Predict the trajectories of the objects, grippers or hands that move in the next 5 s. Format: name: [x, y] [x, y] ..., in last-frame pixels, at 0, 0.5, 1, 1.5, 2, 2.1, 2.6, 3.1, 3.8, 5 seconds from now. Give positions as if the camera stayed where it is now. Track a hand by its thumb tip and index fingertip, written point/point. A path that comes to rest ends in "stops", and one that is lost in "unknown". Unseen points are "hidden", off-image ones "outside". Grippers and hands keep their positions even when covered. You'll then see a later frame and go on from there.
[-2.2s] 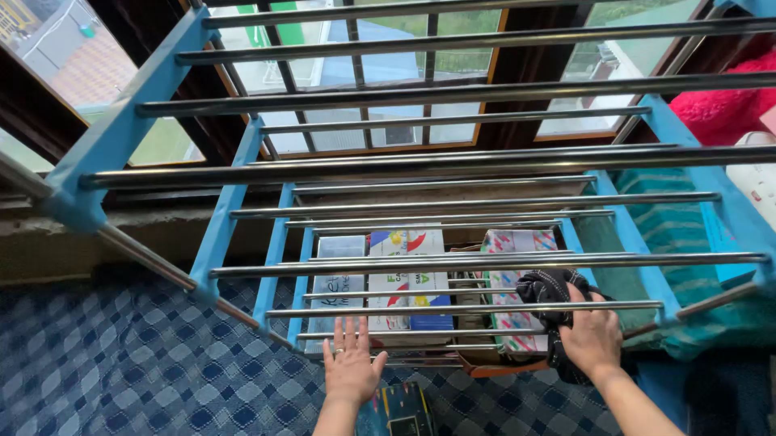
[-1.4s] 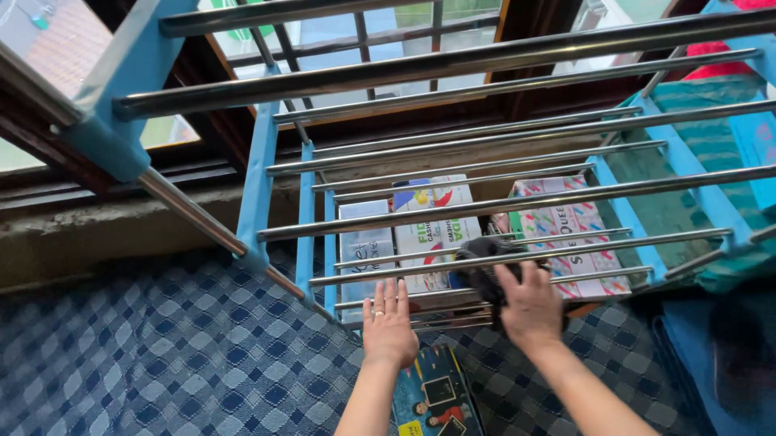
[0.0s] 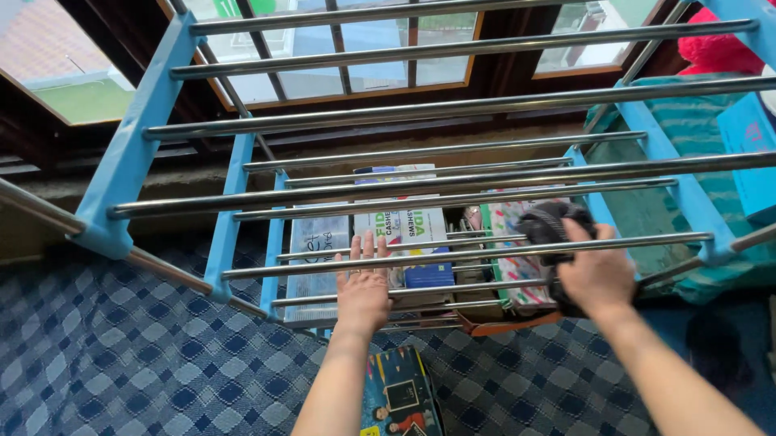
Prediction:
black cloth with white stitching: [558, 240] [423, 251] [574, 244] [520, 251] [582, 294] [574, 292] [545, 291] [584, 222] [562, 180] [568, 181]
left hand: [391, 298]/[379, 237] [391, 289]/[378, 237] [429, 307]/[402, 239] [489, 296]/[453, 238] [491, 300]/[455, 241] [491, 297]/[454, 238] [488, 298]/[453, 238] [490, 293]/[454, 234] [487, 293]/[449, 239] [560, 292]/[537, 233]
right hand: [568, 259]/[572, 221] [422, 283]/[421, 236] [575, 264]/[584, 227] [518, 270]/[529, 231] [574, 309]/[598, 267] [566, 315]/[588, 272] [572, 308]/[546, 266] [581, 248]/[600, 206] [578, 186]/[574, 153] [582, 194]/[581, 160]

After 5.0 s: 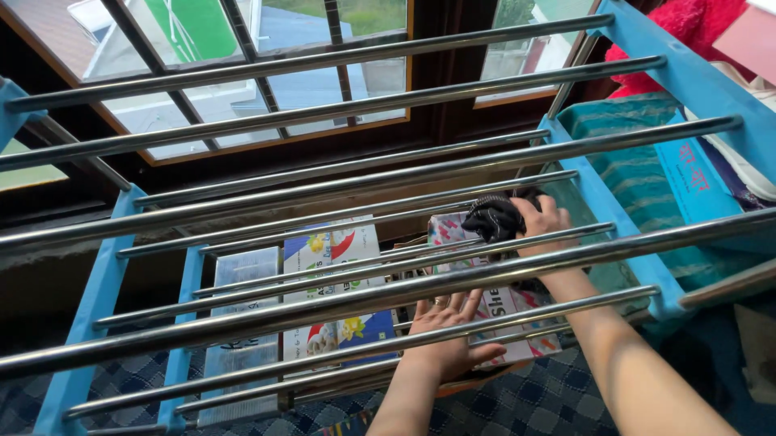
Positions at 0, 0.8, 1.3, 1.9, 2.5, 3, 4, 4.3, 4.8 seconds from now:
black cloth with white stitching: [504, 223] [500, 212] [530, 293] [498, 218] [514, 244] [507, 235] [486, 212] [360, 239] [487, 207]
left hand: [506, 354]/[478, 284] [508, 348]/[478, 280] [501, 352]/[476, 282] [503, 354]/[478, 285] [501, 349]/[474, 283] [501, 350]/[477, 280] [365, 315]/[339, 261] [374, 315]/[342, 262] [277, 318]/[229, 282]
right hand: [520, 236]/[514, 200] [520, 211]/[512, 180] [550, 298]/[543, 260] [516, 215]/[506, 188] [530, 253]/[529, 222] [534, 244]/[522, 210] [503, 213]/[508, 181] [360, 262]/[368, 211] [494, 216]/[496, 178]

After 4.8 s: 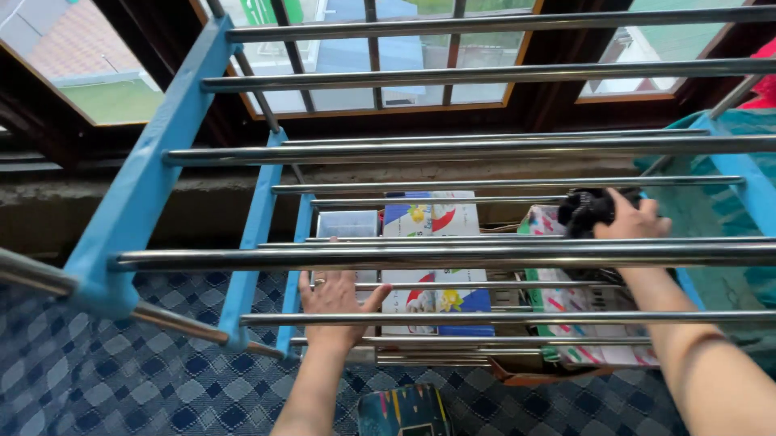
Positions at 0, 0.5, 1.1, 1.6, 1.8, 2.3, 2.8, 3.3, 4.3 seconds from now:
black cloth with white stitching: [594, 216] [414, 224] [381, 226] [600, 220] [579, 218] [332, 222] [414, 223] [383, 226] [524, 225]
left hand: [390, 286]/[346, 245] [379, 284]/[339, 245] [364, 280]/[338, 245] [368, 280]/[339, 247] [367, 280]/[338, 248] [355, 273]/[327, 242] [366, 278]/[339, 243] [368, 278]/[338, 249] [442, 272]/[412, 245]
right hand: [600, 226]/[610, 187] [416, 234]/[429, 201] [387, 246]/[386, 201] [606, 232]/[614, 191] [583, 232]/[597, 192] [327, 243]/[335, 196] [421, 236]/[427, 196] [390, 242]/[387, 200] [532, 243]/[538, 200]

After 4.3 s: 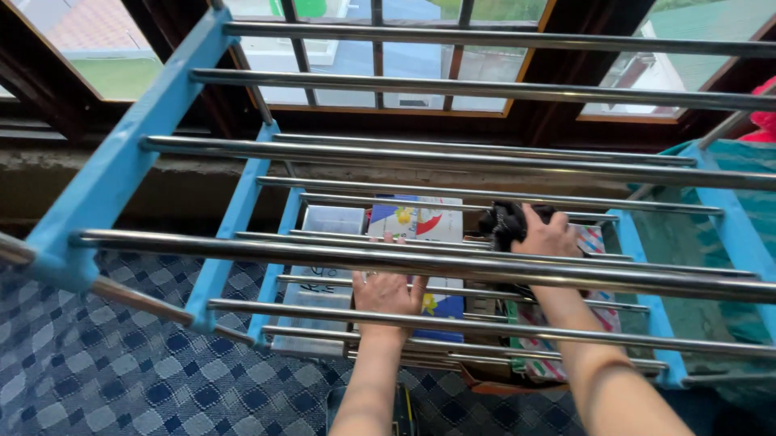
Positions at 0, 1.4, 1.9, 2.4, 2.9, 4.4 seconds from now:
black cloth with white stitching: [514, 230] [488, 235] [554, 241] [539, 242] [574, 241] [526, 268]
left hand: [425, 268]/[400, 240] [458, 272]/[434, 241] [541, 287]/[531, 253] [538, 291]/[525, 254] [534, 287]/[523, 250] [469, 302]/[455, 266]
right hand: [520, 249]/[531, 207] [498, 249]/[494, 207] [559, 253]/[565, 215] [546, 251]/[552, 215] [580, 254]/[590, 213] [531, 289]/[550, 244]

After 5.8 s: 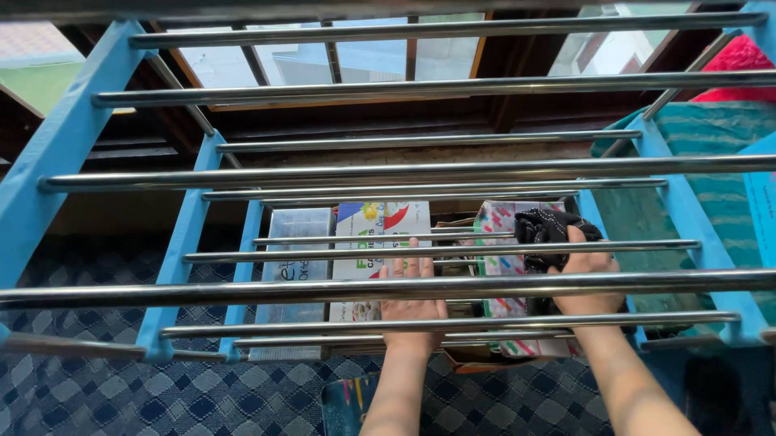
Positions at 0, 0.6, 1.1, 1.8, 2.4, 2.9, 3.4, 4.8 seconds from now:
black cloth with white stitching: [554, 242] [523, 246] [447, 251] [546, 268] [400, 277] [391, 270] [357, 274] [302, 279]
left hand: [439, 290]/[425, 257] [439, 291]/[424, 258] [433, 291]/[421, 261] [360, 298]/[336, 266] [361, 298]/[337, 263] [358, 295]/[336, 266] [289, 311]/[270, 276] [279, 306]/[244, 273]
right hand: [549, 273]/[571, 230] [529, 277]/[539, 231] [444, 266]/[449, 237] [547, 276]/[568, 255] [401, 288]/[415, 271] [385, 283]/[393, 240] [353, 289]/[359, 243] [299, 294]/[305, 268]

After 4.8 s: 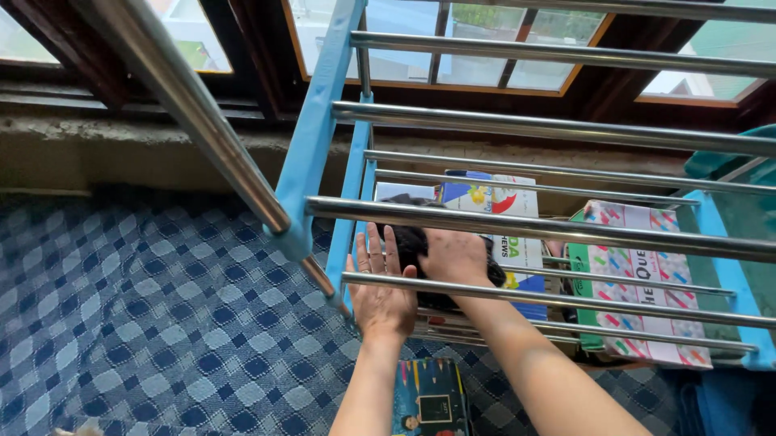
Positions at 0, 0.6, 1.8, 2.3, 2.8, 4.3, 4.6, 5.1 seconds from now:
black cloth with white stitching: [424, 242] [414, 246] [386, 257] [389, 222] [409, 249] [549, 252] [447, 235] [560, 250]
left hand: [413, 263]/[385, 226] [410, 268]/[382, 234] [385, 273]/[326, 245] [384, 272]/[325, 243] [383, 272]/[323, 246] [446, 249]/[411, 220] [433, 245]/[410, 219] [483, 256]/[459, 241]
right hand: [421, 256]/[426, 233] [408, 246]/[409, 223] [357, 282]/[352, 270] [373, 191]/[374, 184] [362, 249]/[362, 237] [550, 256]/[567, 227] [442, 237]/[443, 204] [558, 254]/[567, 223]

